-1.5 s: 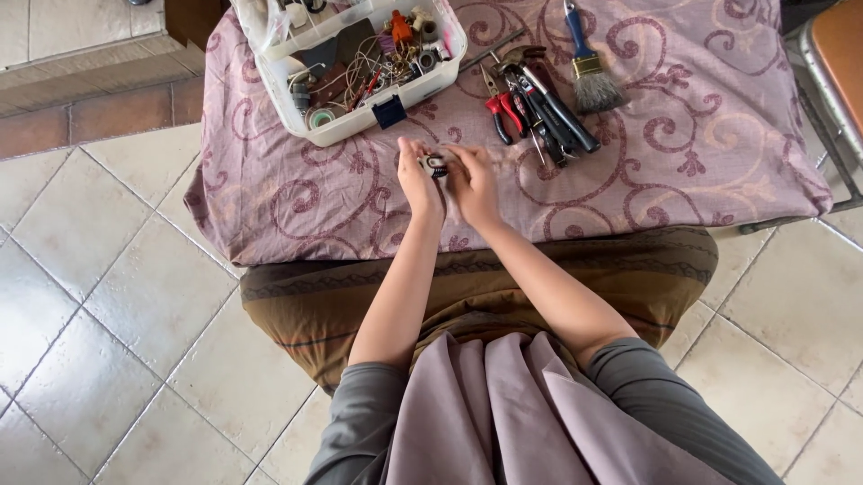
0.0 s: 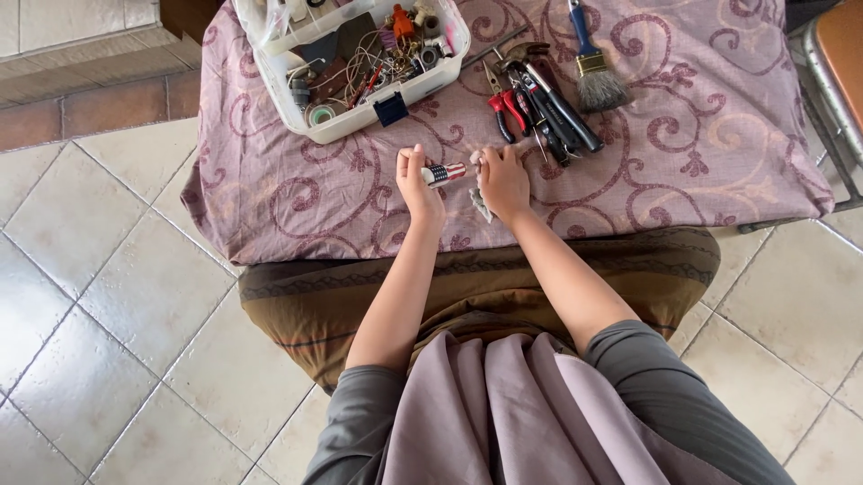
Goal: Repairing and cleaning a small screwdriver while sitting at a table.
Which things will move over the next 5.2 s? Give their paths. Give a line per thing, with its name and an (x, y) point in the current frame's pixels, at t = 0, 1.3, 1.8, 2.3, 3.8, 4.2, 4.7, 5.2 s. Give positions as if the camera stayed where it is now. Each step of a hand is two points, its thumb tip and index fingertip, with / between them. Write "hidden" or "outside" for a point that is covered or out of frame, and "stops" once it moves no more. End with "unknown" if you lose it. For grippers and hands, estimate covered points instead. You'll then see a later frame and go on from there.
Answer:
screwdriver with stars-and-stripes handle: (444, 172) (438, 135) (465, 128) (467, 160) (463, 134) (447, 139) (471, 139) (476, 145)
small pale pink cloth: (479, 193) (455, 163) (472, 148) (482, 152) (476, 143) (460, 166) (474, 157) (479, 158)
left hand: (416, 146)/(416, 163) (440, 148)/(453, 146) (460, 159)/(468, 145) (460, 167)/(472, 175) (455, 148)/(465, 144) (439, 148)/(448, 150) (465, 158)/(471, 155) (470, 166)/(470, 156)
right hand: (482, 157)/(484, 157) (453, 163)/(458, 158) (468, 146)/(474, 146) (478, 150)/(482, 146) (474, 143)/(479, 136) (454, 171)/(459, 155) (481, 156)/(482, 152) (483, 156)/(489, 152)

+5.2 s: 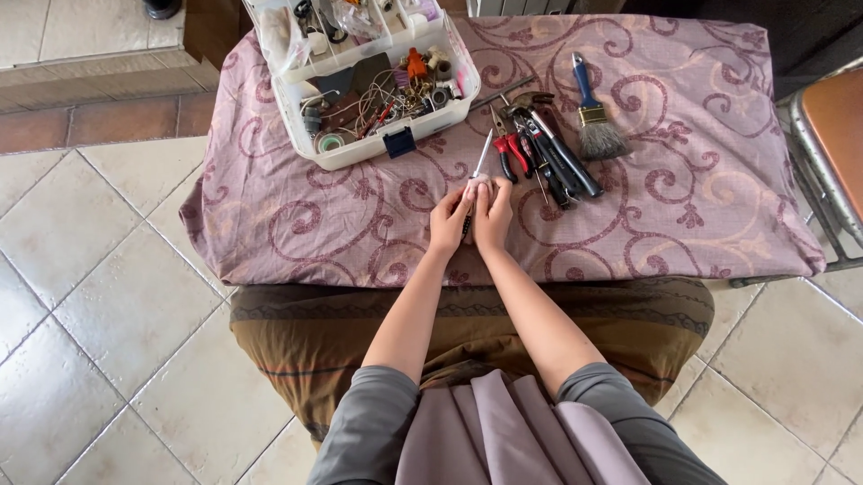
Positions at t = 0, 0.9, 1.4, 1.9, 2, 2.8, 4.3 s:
screwdriver with stars-and-stripes handle: (476, 175) (464, 176) (475, 184) (452, 177) (460, 178) (487, 183) (480, 181)
small pale pink cloth: (479, 186) (468, 201) (490, 183) (463, 209) (469, 206) (487, 196) (480, 198)
left hand: (469, 194)/(470, 185) (455, 189)/(458, 178) (469, 191)/(475, 187) (444, 183)/(454, 182) (459, 188)/(464, 182) (474, 195)/(476, 193) (472, 197)/(474, 193)
right hand: (482, 184)/(488, 181) (468, 197)/(473, 200) (484, 186)/(490, 188) (457, 208)/(466, 201) (462, 205)/(470, 201) (484, 192)/(490, 190) (486, 192)/(496, 187)

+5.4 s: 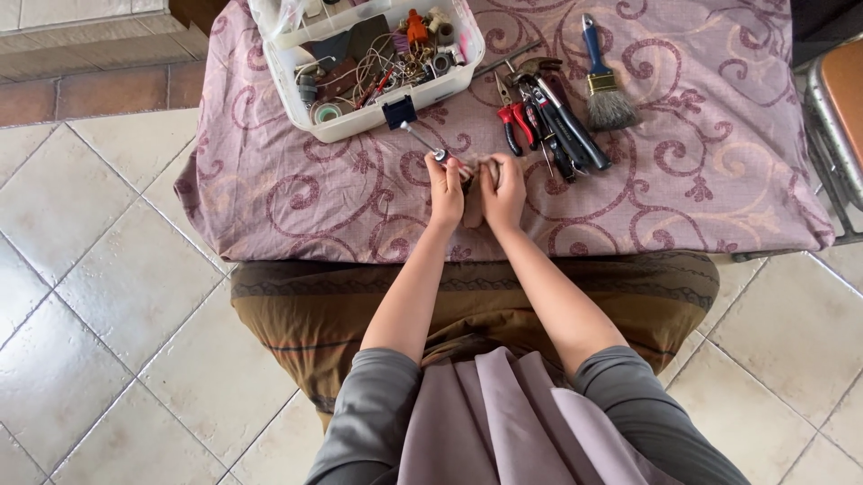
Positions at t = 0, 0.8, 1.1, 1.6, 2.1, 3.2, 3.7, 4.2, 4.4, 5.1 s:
screwdriver with stars-and-stripes handle: (442, 156) (455, 172) (440, 181) (449, 177) (445, 179) (454, 174) (455, 176) (446, 179) (458, 177) (454, 177)
small pale pink cloth: (473, 191) (482, 174) (467, 161) (473, 167) (469, 162) (474, 193) (479, 177) (464, 170) (480, 181) (476, 192)
left hand: (452, 157)/(452, 157) (454, 173)/(445, 172) (450, 174)/(444, 171) (451, 181)/(449, 168) (441, 172)/(439, 176) (445, 176)/(448, 169) (452, 177)/(450, 173) (454, 176)/(452, 165) (459, 179)/(456, 168) (450, 182)/(450, 169)
right hand: (483, 164)/(488, 158) (490, 150)/(496, 150) (461, 161)/(466, 156) (471, 165)/(472, 157) (474, 159)/(480, 161) (489, 154)/(495, 154) (480, 157)/(484, 157) (461, 176)/(464, 167) (486, 159)/(487, 158) (497, 154)/(499, 150)

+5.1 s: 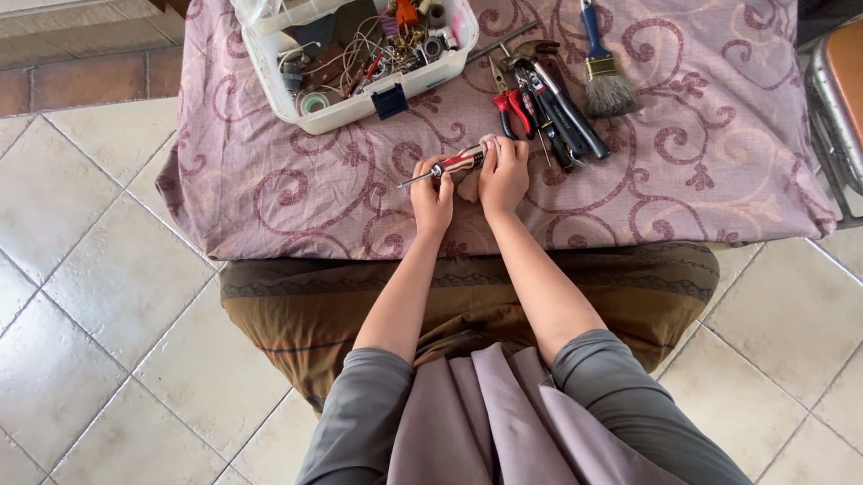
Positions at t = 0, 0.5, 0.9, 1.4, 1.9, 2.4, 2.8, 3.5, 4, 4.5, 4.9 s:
small pale pink cloth: (472, 181) (457, 155) (470, 180) (474, 180) (471, 178) (471, 162) (468, 165) (468, 153) (470, 166) (466, 158) (465, 157)
right hand: (493, 141)/(495, 137) (459, 161)/(460, 152) (487, 142)/(491, 139) (495, 143)/(497, 139) (472, 152)/(472, 151) (468, 156)/(470, 154) (481, 150)/(482, 147) (460, 161)/(466, 154) (470, 153)/(471, 151) (461, 160)/(465, 155) (464, 159)/(469, 155)

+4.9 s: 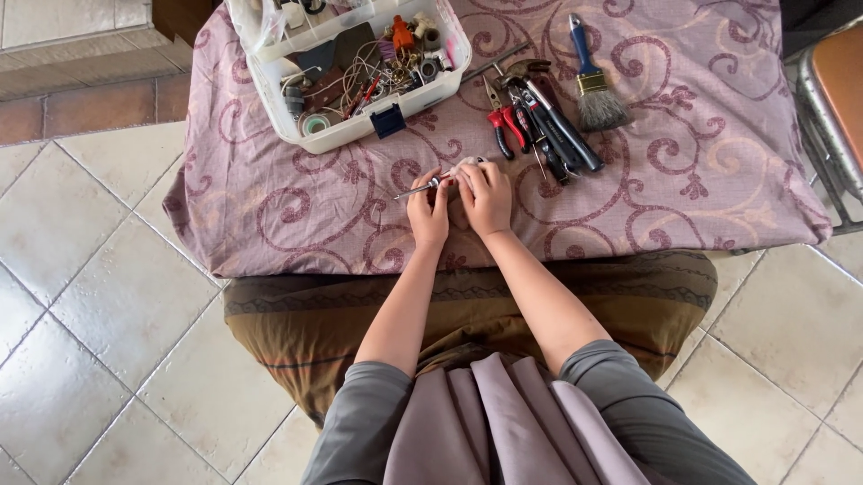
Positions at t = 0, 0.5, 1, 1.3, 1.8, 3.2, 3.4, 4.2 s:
screwdriver with stars-and-stripes handle: (437, 181) (438, 181) (438, 182) (449, 176) (447, 177) (441, 136) (433, 142) (444, 154)
small pale pink cloth: (462, 168) (462, 167) (457, 171) (470, 190) (469, 190) (451, 151) (445, 208) (456, 206)
left hand: (445, 180)/(440, 168) (445, 182)/(440, 171) (443, 178)/(440, 174) (442, 177)/(438, 175) (443, 178)/(440, 173) (433, 154)/(453, 148) (426, 146)/(446, 146) (434, 157)/(445, 153)
right hand: (461, 171)/(466, 167) (457, 175)/(462, 167) (454, 179)/(455, 169) (488, 155)/(492, 153) (489, 155)/(493, 155) (451, 139)/(455, 134) (447, 175)/(449, 172) (463, 179)/(463, 178)

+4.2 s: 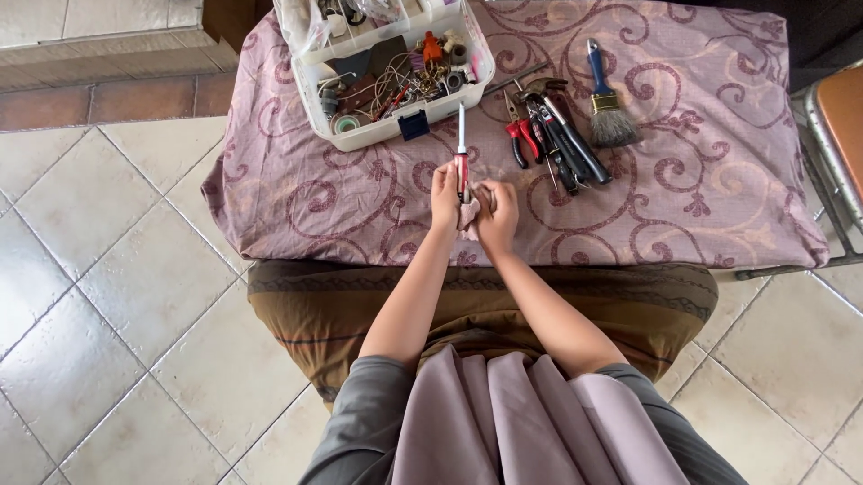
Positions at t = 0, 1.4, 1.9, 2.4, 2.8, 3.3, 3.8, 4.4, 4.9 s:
screwdriver with stars-and-stripes handle: (462, 164) (470, 176) (482, 180) (413, 112) (391, 89) (394, 97) (383, 96) stops
small pale pink cloth: (471, 214) (482, 194) (501, 156) (470, 98) (442, 85) (449, 84) (521, 113) (551, 176) (548, 177)
left hand: (453, 168)/(463, 165) (466, 191)/(471, 178) (474, 189)/(479, 181) (415, 126)/(413, 100) (394, 101)/(392, 85) (393, 111)/(392, 91) (434, 89)/(447, 76) (528, 177)/(534, 167) (501, 183)/(509, 174)
right hand: (478, 189)/(479, 188) (472, 189)/(482, 181) (499, 145)/(512, 142) (458, 89)/(463, 86) (436, 77)/(439, 68) (443, 73)/(447, 59) (523, 95)/(531, 83) (552, 171)/(561, 158) (552, 172)/(562, 169)

